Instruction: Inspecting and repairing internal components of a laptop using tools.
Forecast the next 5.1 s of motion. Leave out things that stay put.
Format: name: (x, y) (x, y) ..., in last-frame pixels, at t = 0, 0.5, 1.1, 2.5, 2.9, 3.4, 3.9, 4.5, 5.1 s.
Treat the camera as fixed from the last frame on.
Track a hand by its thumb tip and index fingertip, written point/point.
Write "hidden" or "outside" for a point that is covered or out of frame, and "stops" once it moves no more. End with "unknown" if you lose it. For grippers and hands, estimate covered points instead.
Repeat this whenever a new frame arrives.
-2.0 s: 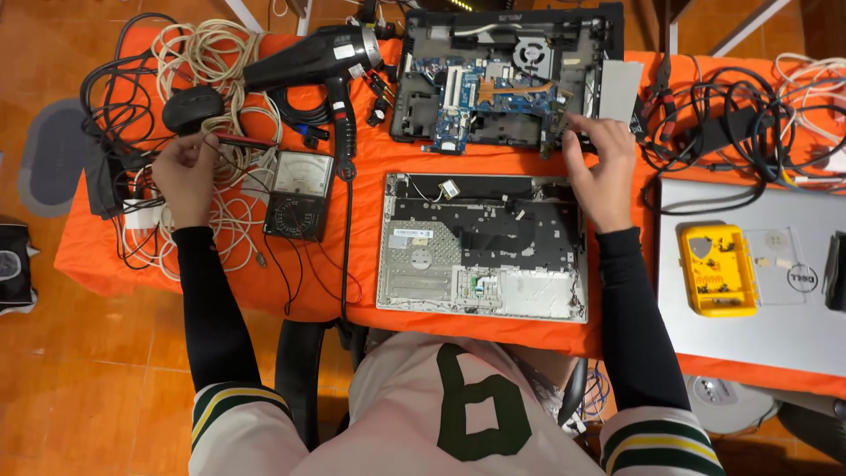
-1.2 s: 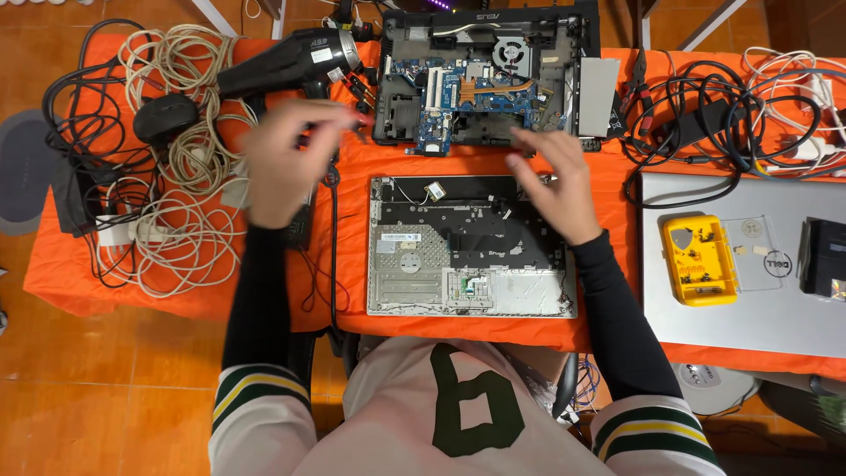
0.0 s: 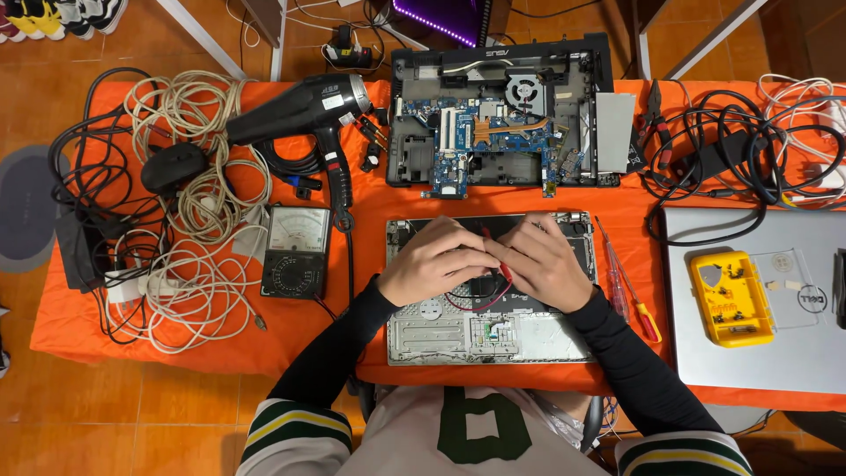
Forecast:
red multimeter probe: (502, 264) (529, 239) (517, 234) (492, 253) (491, 256) (492, 255) (491, 255) (488, 255) (492, 261)
black multimeter probe: (473, 245) (413, 197) (422, 199) (441, 210) stops
left hand: (485, 272)/(491, 260) (420, 200)/(419, 185) (422, 197)/(428, 194) (446, 215)/(447, 205) (445, 214)/(445, 211) (445, 213)/(446, 204) (444, 211)/(443, 203) (444, 211)/(443, 195) (443, 212)/(444, 204)
right hand: (500, 263)/(487, 240) (508, 234)/(506, 218) (497, 232)/(491, 218) (481, 261)/(475, 246) (481, 264)/(476, 253) (480, 263)/(475, 251) (480, 262)/(475, 250) (479, 261)/(477, 250) (483, 268)/(477, 252)

